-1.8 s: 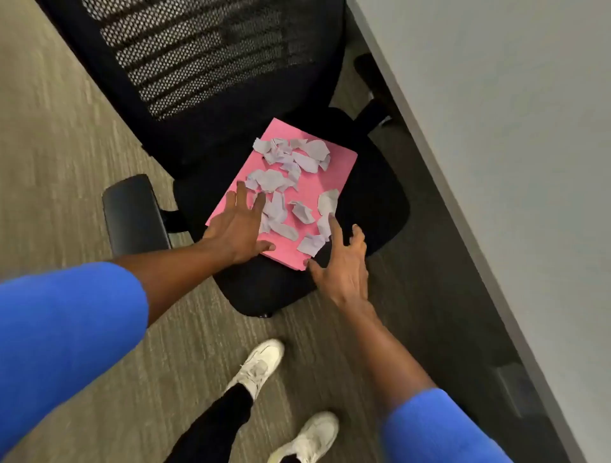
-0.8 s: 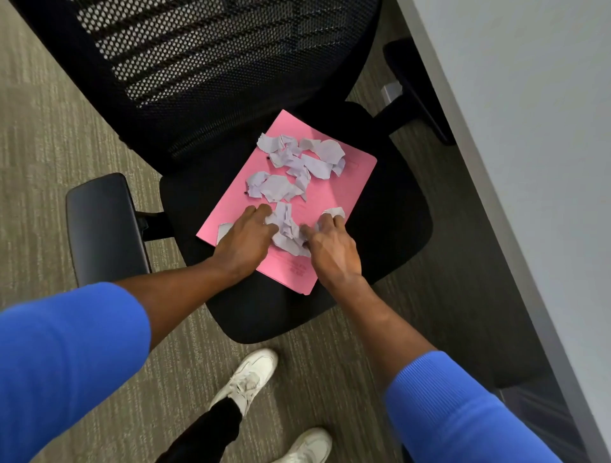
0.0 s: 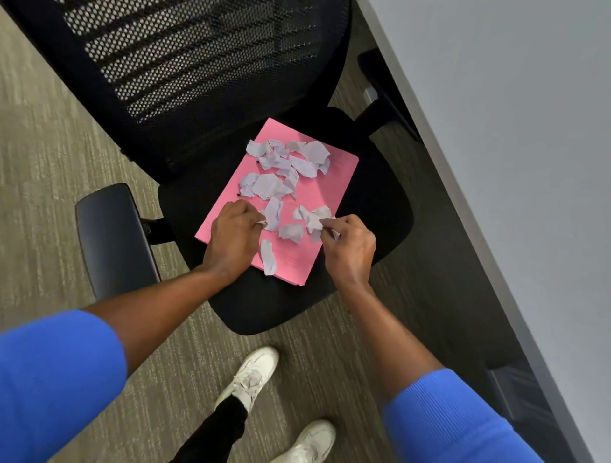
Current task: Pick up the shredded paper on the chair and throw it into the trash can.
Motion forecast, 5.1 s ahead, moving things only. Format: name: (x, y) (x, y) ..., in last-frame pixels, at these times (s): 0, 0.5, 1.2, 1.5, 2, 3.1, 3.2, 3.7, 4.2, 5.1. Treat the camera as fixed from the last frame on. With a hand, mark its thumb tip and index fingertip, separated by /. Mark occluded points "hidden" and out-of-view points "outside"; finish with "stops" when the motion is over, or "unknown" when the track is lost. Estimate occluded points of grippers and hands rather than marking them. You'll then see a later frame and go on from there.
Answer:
bunch of white paper scraps: (261, 222) (337, 311) outside outside hidden hidden hidden hidden hidden hidden
bunch of white paper scraps: (313, 221) (366, 335) outside outside (449, 452) hidden hidden hidden hidden hidden
bunch of white paper scraps: (264, 185) (264, 185) (264, 185) (264, 185) (264, 185) (264, 185) (264, 185) (264, 185) (259, 187) (263, 213)
bunch of white paper scraps: (293, 232) (293, 232) (293, 232) (293, 232) (293, 232) (293, 232) (293, 232) (300, 222) (282, 188) (302, 226)
left hand: (258, 222)/(260, 219) (331, 317)/(333, 317) outside/(431, 456) outside/(443, 460) (431, 458)/(436, 451) (325, 298)/(296, 277) (306, 276)/(256, 249) (265, 251)/(235, 212) (259, 224)/(260, 170) (242, 217)/(249, 216)
right hand: (326, 229)/(326, 220) (375, 348)/(375, 340) outside outside outside (372, 329)/(391, 306) (346, 310)/(375, 278) (276, 244)/(299, 195) (269, 218)/(275, 169) (293, 222)/(297, 217)

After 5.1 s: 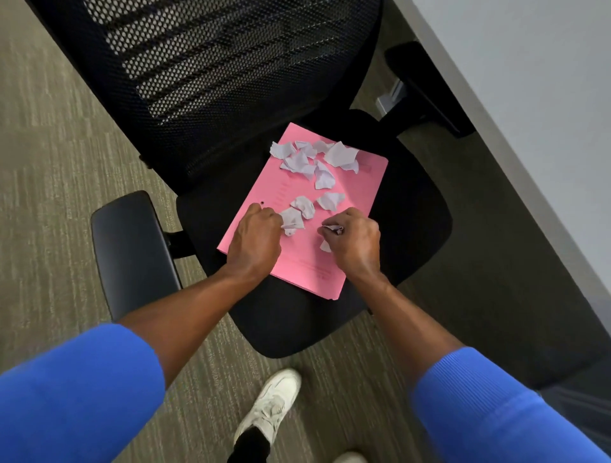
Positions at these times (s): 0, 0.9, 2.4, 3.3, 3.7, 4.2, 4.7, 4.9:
bunch of white paper scraps: (290, 221) (427, 359) outside hidden hidden hidden hidden hidden
bunch of white paper scraps: (332, 234) (445, 393) hidden hidden hidden hidden hidden hidden
bunch of white paper scraps: (295, 158) (295, 158) (295, 158) (295, 158) (295, 158) (295, 158) (304, 171) (304, 175)
bunch of white paper scraps: (337, 160) (337, 160) (337, 160) (337, 160) (337, 160) (337, 160) (325, 164) (321, 167)
left hand: (268, 226)/(275, 224) (404, 361)/(409, 363) outside (445, 379)/(440, 377) (386, 263)/(364, 249) (323, 215)/(289, 145) (312, 213)/(314, 139) (311, 212)/(309, 159)
right hand: (324, 229)/(327, 224) (446, 384)/(444, 377) outside (446, 379)/(463, 366) (393, 303)/(419, 278) (331, 219)/(357, 157) (322, 202)/(317, 131) (315, 194)/(307, 140)

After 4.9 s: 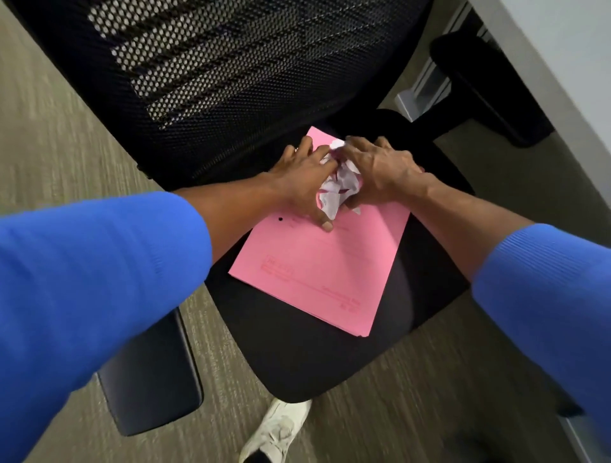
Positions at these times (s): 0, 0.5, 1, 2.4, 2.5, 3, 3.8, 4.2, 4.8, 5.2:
bunch of white paper scraps: (329, 186) (331, 194) (329, 196) (433, 327) (455, 355) outside outside outside stops
bunch of white paper scraps: (348, 177) (351, 193) (386, 203) (441, 367) (459, 393) outside outside outside stops
left hand: (340, 232)/(336, 168) (325, 195)/(328, 188) (325, 198)/(327, 200) (462, 349)/(470, 365) (491, 385)/(486, 386) outside outside outside outside outside
right hand: (342, 209)/(335, 146) (348, 200)/(346, 190) (382, 208)/(385, 208) (461, 398)/(467, 393) (486, 434)/(491, 430) outside outside outside outside outside

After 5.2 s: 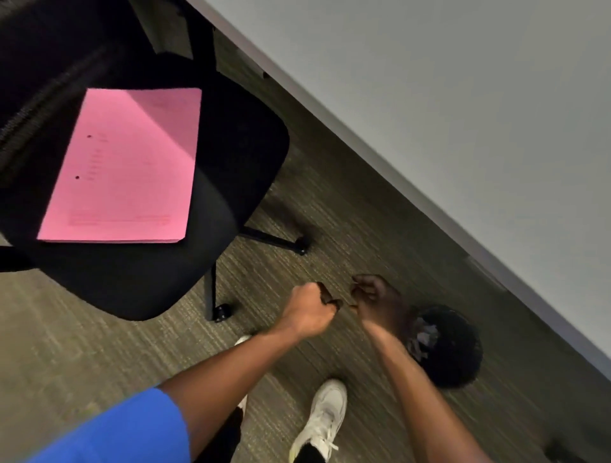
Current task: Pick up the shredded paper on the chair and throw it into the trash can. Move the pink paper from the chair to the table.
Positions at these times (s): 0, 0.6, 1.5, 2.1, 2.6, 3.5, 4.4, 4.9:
pink paper folder: (128, 164) (128, 164) (148, 171) (110, 158) (235, 59) outside outside outside
left hand: (335, 304)/(329, 303) (129, 184)/(121, 197) (66, 201)/(49, 199) outside (1, 163)/outside outside outside outside
right hand: (351, 290)/(350, 281) (219, 233)/(223, 222) (188, 227)/(198, 205) (175, 257)/(188, 215) (445, 211)/(504, 107) outside outside outside

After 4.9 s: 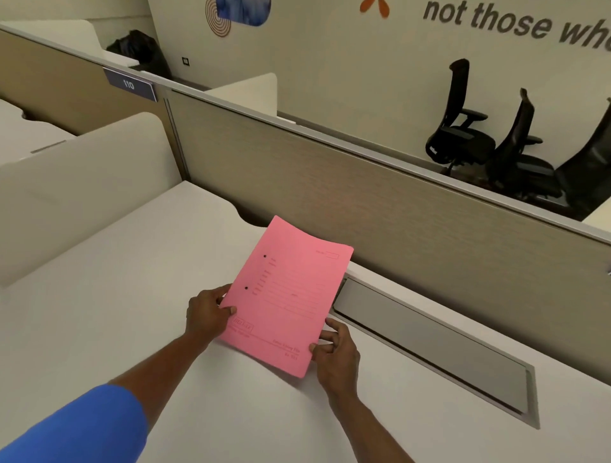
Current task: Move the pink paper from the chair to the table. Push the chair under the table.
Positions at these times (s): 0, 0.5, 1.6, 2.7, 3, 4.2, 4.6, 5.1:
left hand: (233, 309)/(234, 285) (237, 295)/(233, 277) (230, 311)/(218, 322) outside outside unknown
right hand: (315, 348)/(324, 321) (309, 338)/(319, 314) (305, 368)/(318, 349) outside outside unknown

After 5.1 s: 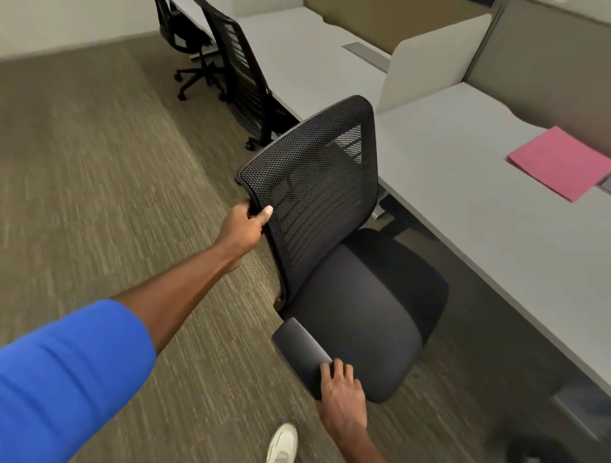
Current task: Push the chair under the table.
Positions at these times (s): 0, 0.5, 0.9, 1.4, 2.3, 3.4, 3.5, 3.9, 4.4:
black mesh office chair: (334, 248) (326, 262) (320, 287) (326, 299) (342, 304) (419, 301) (426, 303) (443, 298) (449, 292)
left hand: (270, 207)/(270, 205) (272, 260)/(267, 253) (290, 334)/(283, 320) (259, 334)/(241, 307) (276, 249)/(292, 196) (412, 237)/(408, 198) (425, 235)/(419, 200) (447, 232)/(437, 199) (457, 222)/(446, 189)
right hand: (324, 397)/(326, 373) (357, 414)/(358, 391) (331, 395)/(346, 361) (290, 398)/(329, 357) (334, 350)/(388, 335) (503, 340)/(545, 321) (515, 341)/(559, 321) (542, 333)/(586, 316) (544, 318)/(592, 310)

